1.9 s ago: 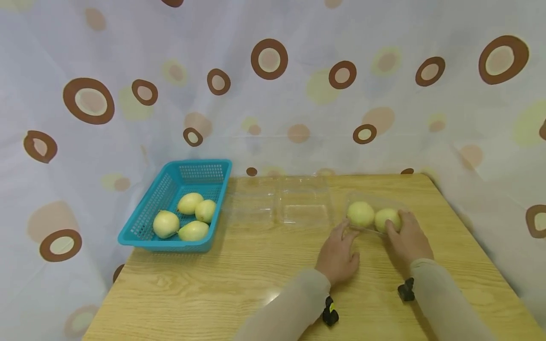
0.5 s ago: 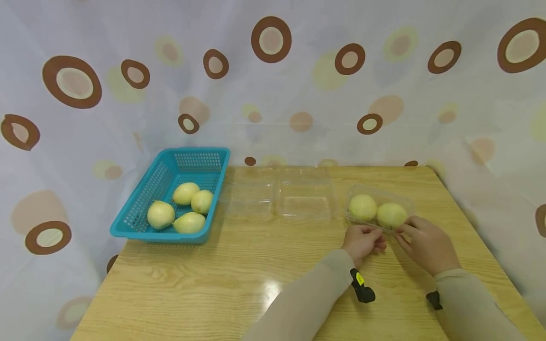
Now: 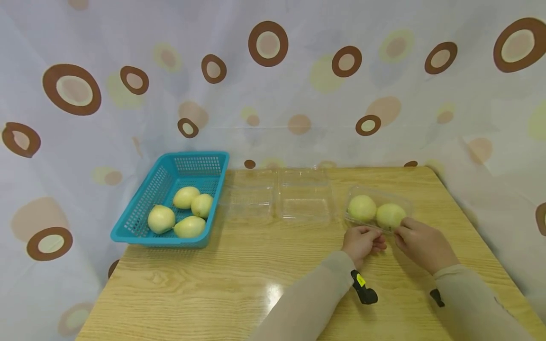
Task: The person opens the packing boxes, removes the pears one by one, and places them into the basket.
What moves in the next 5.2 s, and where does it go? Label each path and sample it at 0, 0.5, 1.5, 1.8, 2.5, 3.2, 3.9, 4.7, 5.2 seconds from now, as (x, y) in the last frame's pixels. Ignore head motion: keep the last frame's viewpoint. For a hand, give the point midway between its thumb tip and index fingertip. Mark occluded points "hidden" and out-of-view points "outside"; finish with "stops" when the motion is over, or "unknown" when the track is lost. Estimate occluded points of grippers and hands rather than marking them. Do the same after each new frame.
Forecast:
right hand: (399, 234) (396, 235) (409, 238) (411, 238) (411, 238) (418, 225) (415, 220) (414, 202) (417, 200)

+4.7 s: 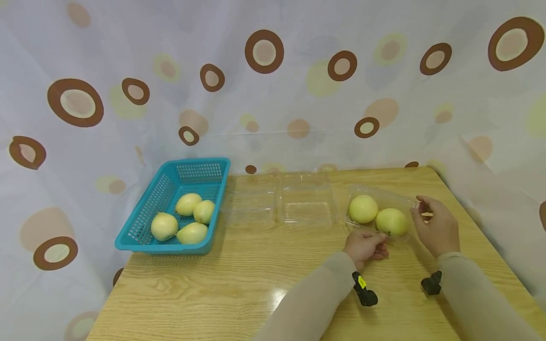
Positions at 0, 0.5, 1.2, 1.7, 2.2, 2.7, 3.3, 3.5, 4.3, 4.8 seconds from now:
left hand: (389, 235) (388, 235) (387, 234) (387, 234) (388, 235) (393, 242) (387, 218) (382, 208) stops
right hand: (414, 202) (417, 200) (415, 202) (412, 208) (411, 213) stops

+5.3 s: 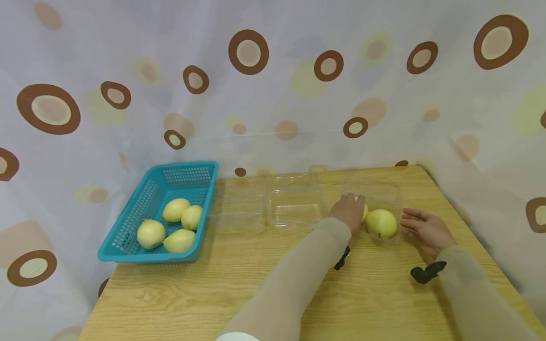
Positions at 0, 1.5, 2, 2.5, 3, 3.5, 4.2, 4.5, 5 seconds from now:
yellow pear: (361, 210) (350, 189) (313, 178) (272, 165) (231, 166) (197, 187) (175, 202) (172, 210) (171, 214)
left hand: (365, 208) (355, 186) (320, 175) (282, 163) (242, 165) (211, 182) (189, 197) (185, 204) (185, 209)

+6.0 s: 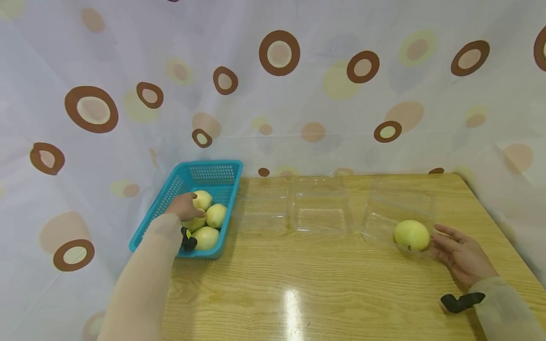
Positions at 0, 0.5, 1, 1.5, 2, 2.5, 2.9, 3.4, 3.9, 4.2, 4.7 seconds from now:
left hand: (211, 203) (242, 184) (281, 184) (326, 186) (377, 204) (403, 224) (407, 224) (411, 233) (411, 233) (411, 233) (408, 223)

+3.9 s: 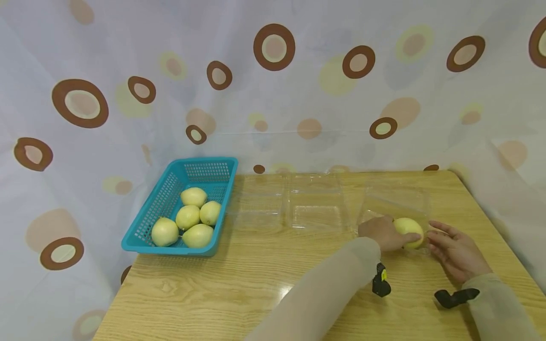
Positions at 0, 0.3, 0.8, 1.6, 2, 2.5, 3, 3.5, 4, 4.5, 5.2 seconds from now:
yellow pear: (407, 232) (407, 232) (404, 226) (404, 211) (388, 199) (358, 187) (318, 169) (285, 162) (246, 161) (217, 173) (205, 188)
left hand: (407, 230) (406, 229) (403, 220) (404, 205) (390, 194) (362, 180) (322, 163) (289, 157) (251, 156) (224, 168) (213, 182)

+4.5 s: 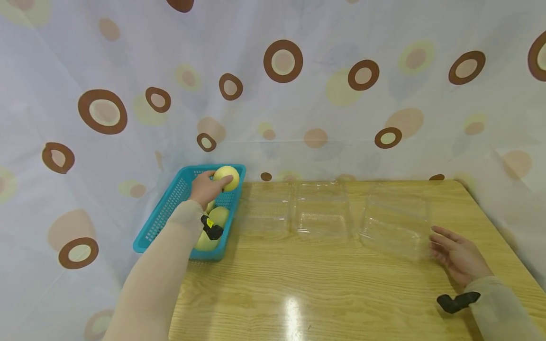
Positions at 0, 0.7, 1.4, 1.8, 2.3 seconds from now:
yellow pear: (226, 178) (214, 193) (219, 193) (221, 196) (222, 191)
left hand: (232, 174) (222, 188) (228, 191) stops

